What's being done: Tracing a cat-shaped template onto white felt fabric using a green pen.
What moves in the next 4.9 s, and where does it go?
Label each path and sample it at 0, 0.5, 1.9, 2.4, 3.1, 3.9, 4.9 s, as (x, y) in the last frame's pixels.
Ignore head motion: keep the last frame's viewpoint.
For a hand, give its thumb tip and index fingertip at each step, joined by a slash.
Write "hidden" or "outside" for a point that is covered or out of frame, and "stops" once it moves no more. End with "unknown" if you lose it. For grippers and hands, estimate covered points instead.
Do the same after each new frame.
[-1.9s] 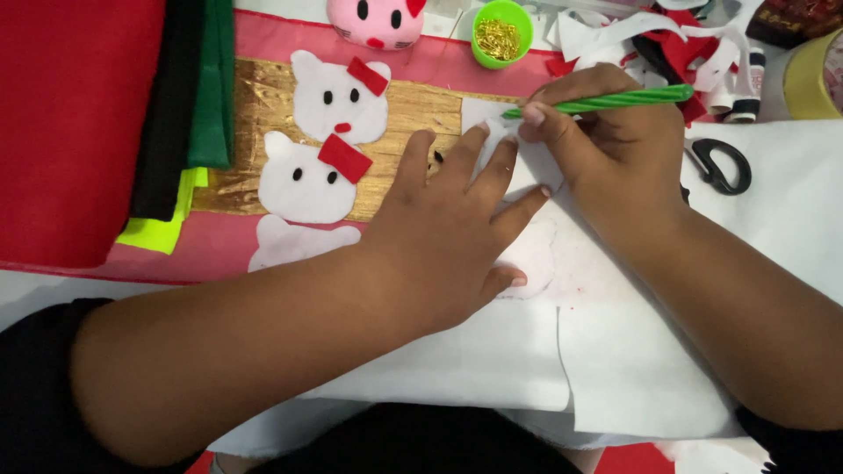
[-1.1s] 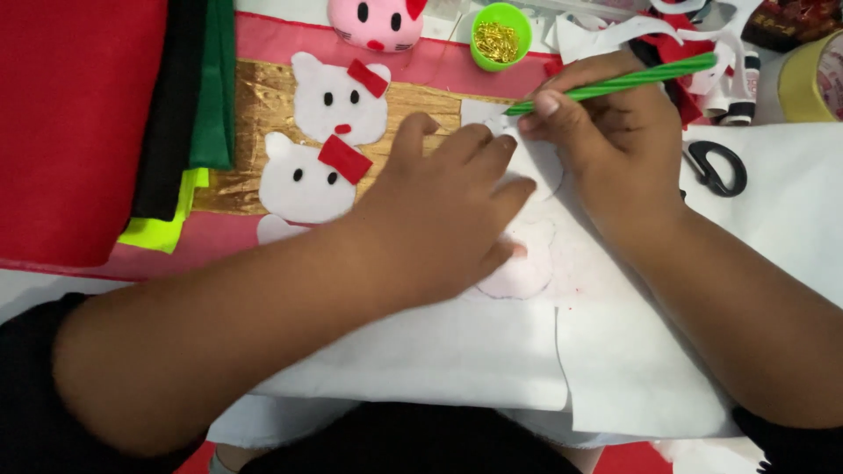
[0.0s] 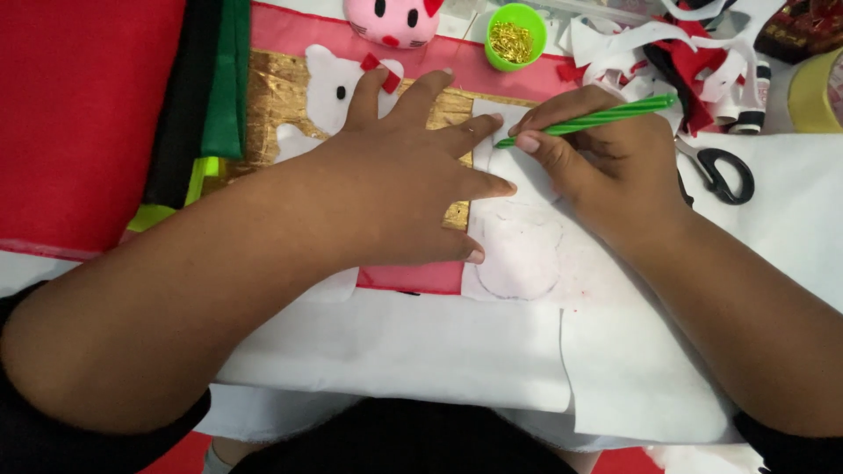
green striped pen: (587, 121) (585, 121) (589, 103) (656, 79) (598, 78) (574, 80) (581, 78)
left hand: (482, 258)/(507, 196) (482, 261)/(506, 196) (483, 268)/(507, 194) (494, 266)/(508, 186) (503, 318)/(512, 205) (502, 326)/(511, 207) (496, 327)/(514, 208)
right hand: (523, 136)/(525, 128) (524, 132)/(526, 125) (529, 118)/(528, 116) (575, 81)/(576, 83) (523, 105)/(527, 116) (509, 109)/(517, 112) (516, 100)/(523, 108)

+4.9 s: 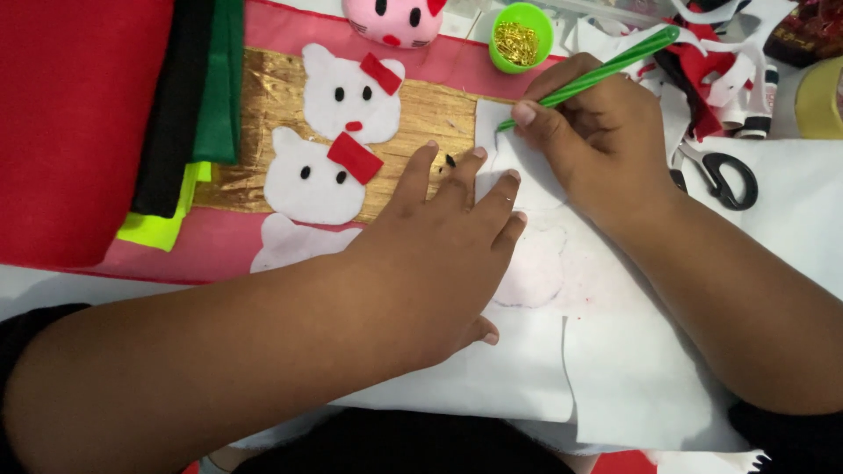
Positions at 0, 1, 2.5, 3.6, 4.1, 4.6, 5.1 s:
green striped pen: (587, 80) (606, 74) (590, 80) (597, 85) (598, 92) (591, 85) (603, 77)
left hand: (497, 334)/(515, 212) (497, 334)/(515, 211) (514, 315)/(512, 223) stops

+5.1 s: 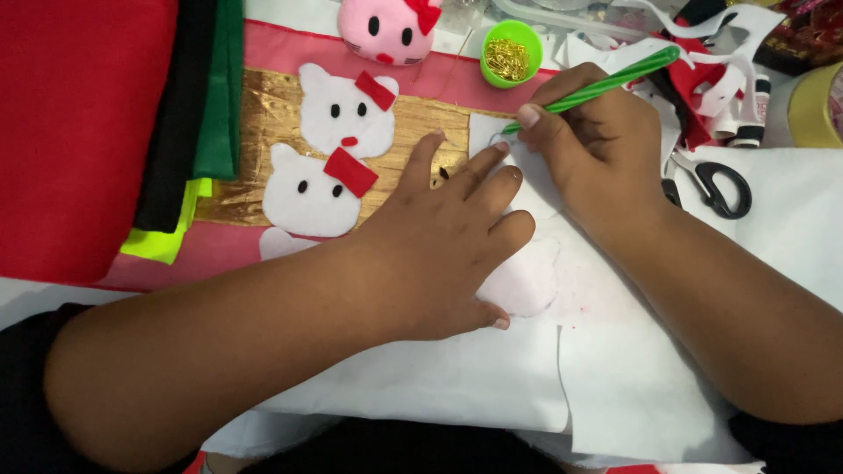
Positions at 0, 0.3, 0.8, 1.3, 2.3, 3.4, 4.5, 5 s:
green striped pen: (591, 91) (592, 93) (588, 97) (601, 94) (607, 158) (580, 159) (603, 145) (602, 143)
left hand: (506, 322)/(506, 226) (505, 324)/(507, 225) (504, 323)/(507, 226) (505, 322)/(506, 225) (434, 180)/(492, 149) (418, 168)/(492, 154) (415, 165)/(488, 156) (471, 255)/(501, 189)
right hand: (526, 110)/(529, 120) (527, 111)/(525, 128) (525, 114)/(527, 123) (539, 114)/(542, 123) (546, 157)/(537, 159) (530, 164)/(522, 165) (541, 145)/(525, 166) (541, 146)/(528, 169)

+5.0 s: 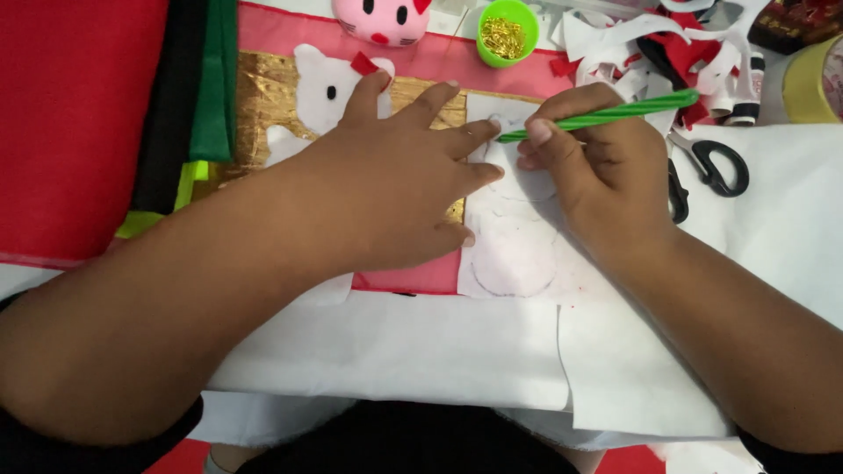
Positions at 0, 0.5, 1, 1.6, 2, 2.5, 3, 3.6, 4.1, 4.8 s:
green striped pen: (598, 117) (571, 132) (575, 131) (587, 124) (573, 128) (573, 134) (579, 134) (569, 142) (571, 140) (576, 143)
left hand: (469, 235)/(497, 170) (465, 234)/(491, 176) (462, 229)/(488, 179) (455, 230)/(489, 180) (454, 234)/(489, 176) (451, 233)/(489, 178) (456, 241)/(495, 187) (449, 234)/(499, 194) (445, 232)/(500, 196) (404, 158)/(476, 142)
right hand: (537, 121)/(525, 147) (521, 135)/(515, 144) (526, 135)/(520, 145) (529, 126)/(519, 154) (524, 134)/(515, 149) (521, 140)/(518, 144) (525, 139)/(518, 154) (518, 149)/(512, 157) (518, 153)/(511, 174) (524, 145)/(511, 158)

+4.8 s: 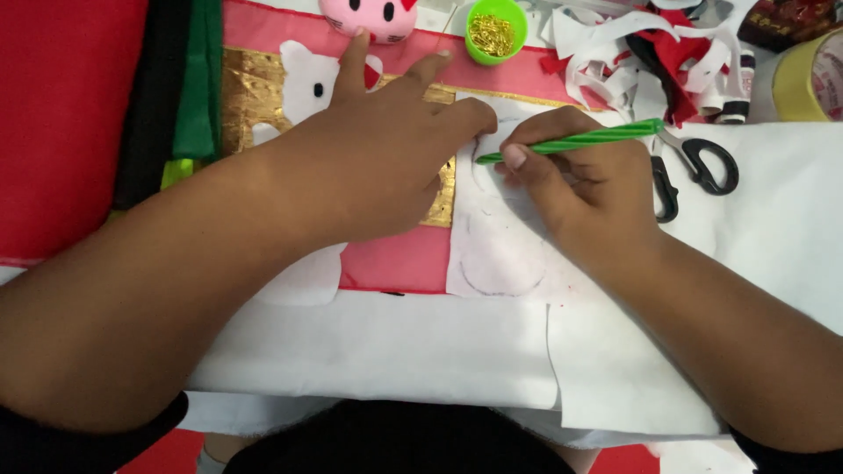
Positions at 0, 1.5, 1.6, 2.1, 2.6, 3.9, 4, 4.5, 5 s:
left hand: (396, 159)/(469, 142) (391, 161)/(480, 160) (400, 162)/(481, 163) (393, 168)/(481, 173) (400, 165)/(484, 177) (404, 170)/(490, 183) stops
right hand: (517, 146)/(504, 159) (514, 153)/(504, 168) (513, 148)/(503, 164) (514, 151)/(505, 166) (515, 159)/(506, 175) (521, 165)/(511, 175) stops

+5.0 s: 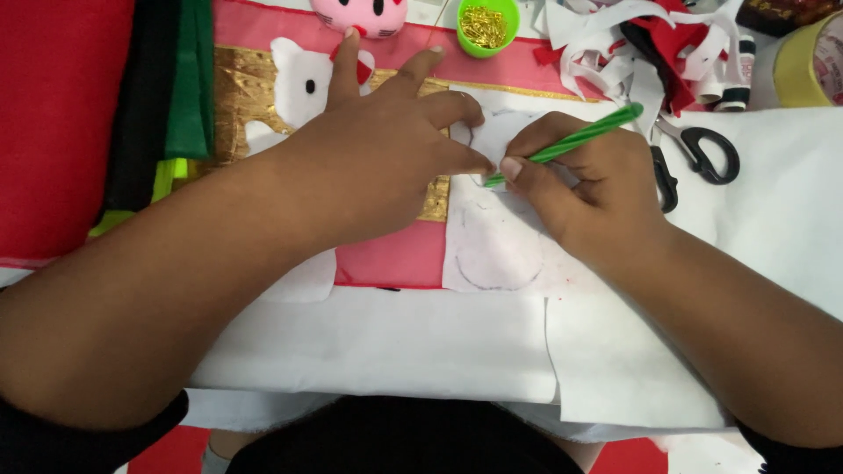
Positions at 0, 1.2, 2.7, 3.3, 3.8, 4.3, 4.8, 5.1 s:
green striped pen: (564, 146) (560, 150) (584, 141) (594, 139) (573, 150) (588, 139) (759, 39) (763, 27)
plain white cat-shaped template: (503, 149) (503, 149) (503, 149) (503, 149) (503, 149) (503, 149) (515, 148) (515, 125)
left hand: (396, 165)/(483, 180) (402, 167)/(480, 176) (398, 175)/(493, 183) (404, 179)/(494, 186) (406, 179)/(489, 185) (404, 171)/(494, 183) (490, 168)/(478, 170) (481, 124)/(474, 138)
right hand: (509, 159)/(505, 171) (506, 160)/(502, 172) (542, 164)/(532, 168) (560, 162)/(547, 167) (527, 168)/(525, 178) (547, 159)/(543, 174) (711, 33)/(705, 47) (692, 16)/(660, 20)

